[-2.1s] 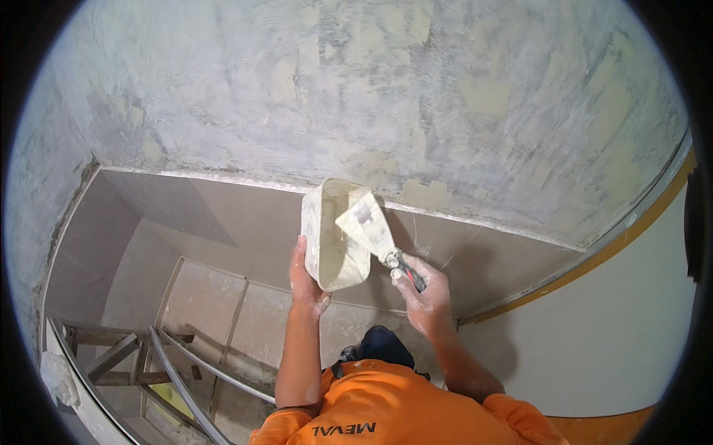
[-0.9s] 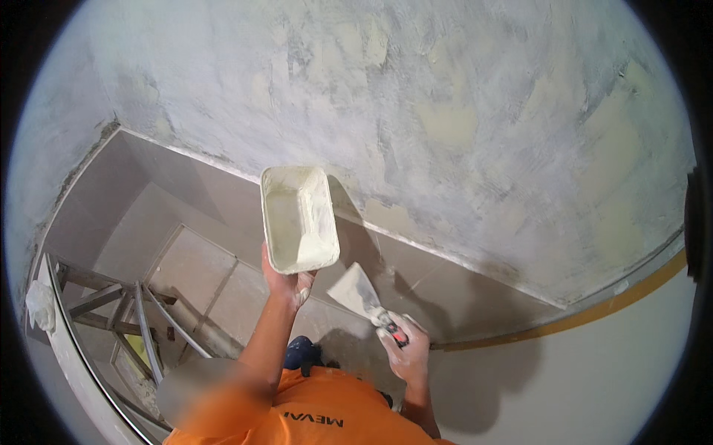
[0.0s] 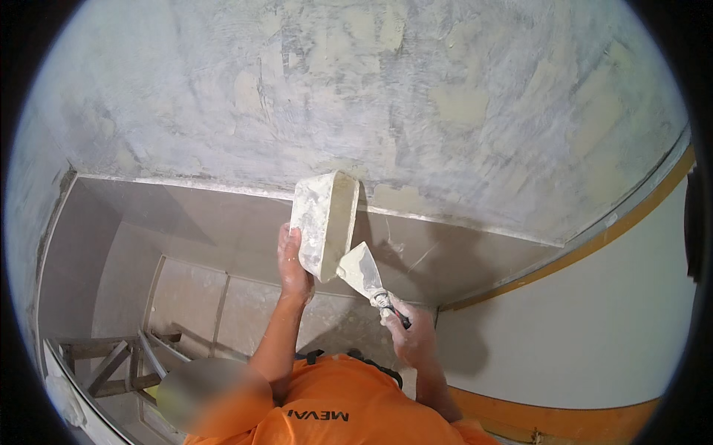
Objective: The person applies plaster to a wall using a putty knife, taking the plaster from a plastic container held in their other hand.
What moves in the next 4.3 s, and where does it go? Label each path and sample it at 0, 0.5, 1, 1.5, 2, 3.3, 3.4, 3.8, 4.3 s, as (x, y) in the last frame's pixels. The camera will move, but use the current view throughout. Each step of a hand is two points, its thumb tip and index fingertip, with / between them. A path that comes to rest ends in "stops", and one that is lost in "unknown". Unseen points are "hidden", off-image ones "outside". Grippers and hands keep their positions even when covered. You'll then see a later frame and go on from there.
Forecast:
white plastic plaster tub: (325, 224) (317, 231) (349, 213) (361, 223) (355, 222) (339, 219) stops
putty knife with red and black handle: (374, 287) (366, 277) (454, 186) (454, 165) (423, 141) (439, 188) (452, 226) (438, 185) (429, 230)
left hand: (294, 229)/(303, 220) (282, 235)/(299, 225) (301, 211)/(335, 213) (322, 221)/(356, 221) (314, 222)/(345, 220) (294, 215)/(323, 211) stops
right hand: (390, 315)/(385, 307) (382, 298)/(367, 304) (455, 231)/(456, 210) (451, 201)/(457, 184) (428, 172)/(438, 162) (437, 210)/(444, 214) (448, 236)/(450, 243) (436, 211)/(446, 208) (420, 244)/(421, 248)

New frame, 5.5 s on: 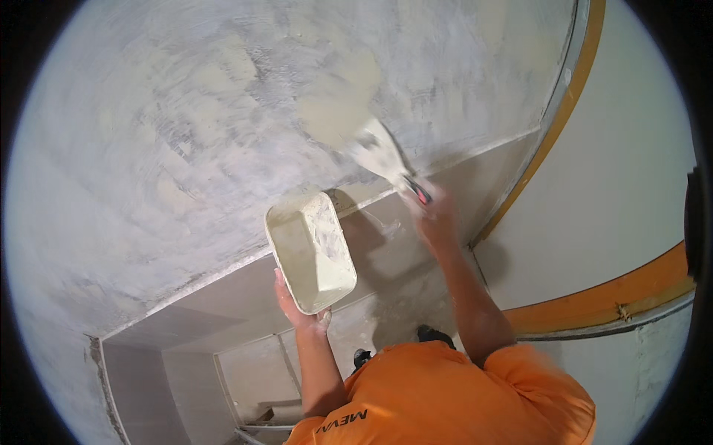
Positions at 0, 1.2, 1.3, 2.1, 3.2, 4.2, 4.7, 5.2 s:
white plastic plaster tub: (311, 251) (311, 252) (311, 252) (318, 254) (320, 258) (310, 277) (285, 264) (232, 279)
putty knife with red and black handle: (393, 167) (363, 147) (369, 152) (418, 221) (403, 205) (386, 199) (370, 173) (359, 139)
left hand: (277, 272)/(297, 253) (277, 272)/(295, 254) (277, 273)/(294, 255) (282, 272)/(303, 254) (289, 281)/(306, 260) (290, 307)/(299, 283) (260, 287)/(275, 265) (213, 299)/(225, 279)
right hand: (408, 187)/(416, 185) (373, 177)/(379, 176) (378, 183)/(382, 183) (427, 240)/(429, 251) (413, 219)/(413, 231) (400, 212)/(399, 220) (380, 184)/(379, 188) (372, 157)/(367, 173)

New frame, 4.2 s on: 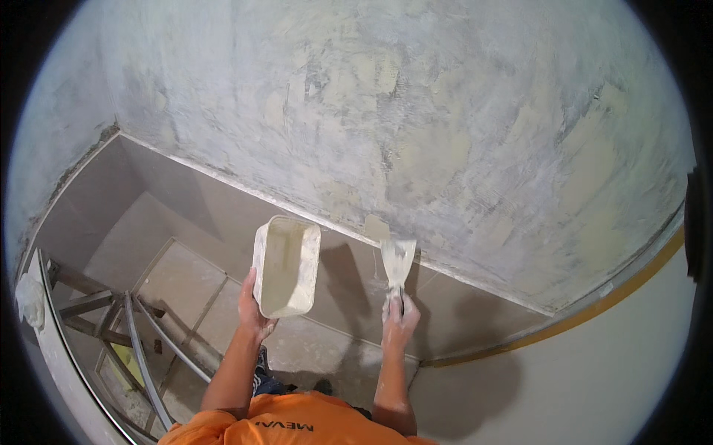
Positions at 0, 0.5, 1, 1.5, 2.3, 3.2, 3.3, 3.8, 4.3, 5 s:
white plastic plaster tub: (286, 266) (281, 239) (239, 208) (229, 210) (192, 196) (143, 195) (138, 198) (147, 207) (134, 183) (153, 155)
putty knife with red and black handle: (397, 276) (405, 247) (419, 211) (363, 291) (212, 248) (191, 240) (201, 241) (155, 224) (156, 197) (167, 149)
left hand: (250, 267)/(275, 261) (248, 233)/(274, 232) (212, 204)/(235, 202) (201, 209)/(222, 204) (169, 204)/(189, 199) (126, 213)/(143, 201) (120, 215)/(136, 203) (125, 217)/(137, 210) (119, 188)/(129, 188) (135, 156)/(150, 153)
right hand: (396, 295)/(389, 300) (404, 262)/(400, 264) (415, 232)/(400, 240) (360, 302)/(349, 309) (215, 259)/(222, 272) (198, 254)/(204, 247) (203, 256)/(210, 249) (162, 233)/(167, 224) (164, 193)/(165, 191) (168, 148)/(163, 159)

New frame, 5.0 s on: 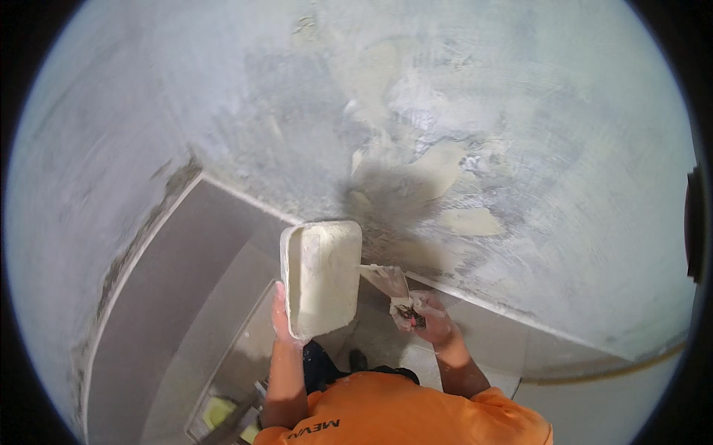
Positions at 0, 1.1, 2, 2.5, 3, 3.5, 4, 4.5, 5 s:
white plastic plaster tub: (320, 277) (353, 252) (355, 255) (319, 244) (319, 243) (311, 231) (300, 225) (312, 234) (306, 220)
putty knife with red and black handle: (398, 293) (475, 324) (534, 298) (400, 306) (491, 276) (494, 284) (364, 276) (510, 275) (490, 317)
left hand: (275, 284)/(302, 268) (319, 216)/(349, 231) (327, 221)/(348, 236) (285, 209)/(314, 221) (294, 208)/(318, 222) (278, 202)/(301, 214) (266, 212)/(291, 206) (270, 202)/(301, 211) (269, 198)/(296, 204)
right hand: (418, 301)/(393, 309) (471, 324)/(456, 325) (518, 320)/(491, 325) (399, 316)/(377, 327) (478, 286)/(463, 288) (449, 283)/(455, 292) (346, 296)/(361, 299) (456, 271)/(469, 280) (444, 316)/(450, 318)

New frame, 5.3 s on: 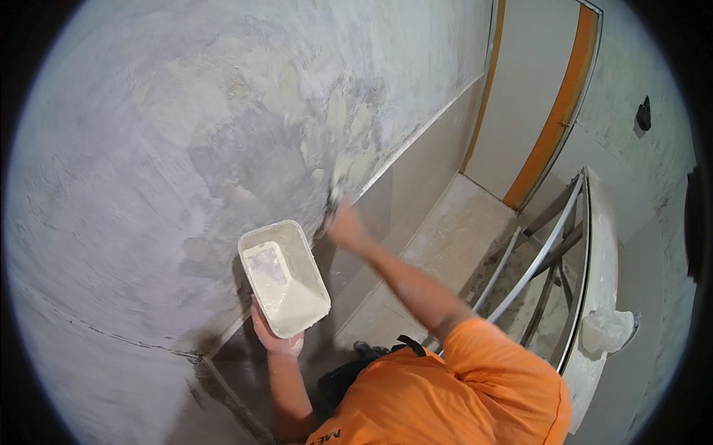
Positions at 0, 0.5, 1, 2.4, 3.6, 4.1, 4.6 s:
putty knife with red and black handle: (338, 187) (383, 133) (328, 250) (327, 310) (315, 293) (319, 321) (343, 323)
right hand: (334, 214)/(346, 200) (371, 159)/(379, 154) (343, 277)/(348, 260) (351, 313)/(348, 335) (351, 307)/(334, 285) (354, 331)/(334, 317) (390, 331)/(373, 316)

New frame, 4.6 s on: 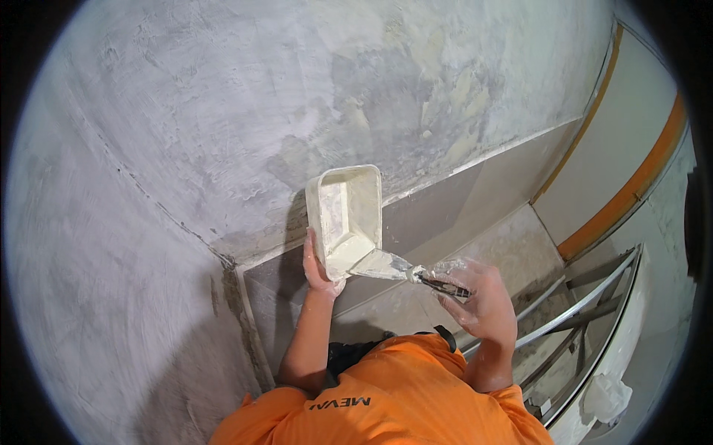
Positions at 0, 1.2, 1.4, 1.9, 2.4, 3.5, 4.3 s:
white plastic plaster tub: (344, 220) (352, 223) (356, 226) (351, 224) (347, 234) (350, 207) (377, 223)
putty knife with red and black handle: (407, 273) (396, 237) (397, 218) (386, 257) (374, 261) (392, 247) (401, 241)
left hand: (307, 231)/(330, 216) (316, 239)/(338, 220) (320, 241)/(345, 222) (315, 236)/(338, 221) (316, 242)/(333, 226) (310, 219)/(334, 199) (337, 241)/(364, 223)
right hand: (447, 298)/(438, 276) (418, 262)/(416, 241) (418, 248)/(418, 227) (412, 273)/(407, 255) (399, 274)/(393, 266) (410, 275)/(407, 264) (431, 262)/(419, 253)

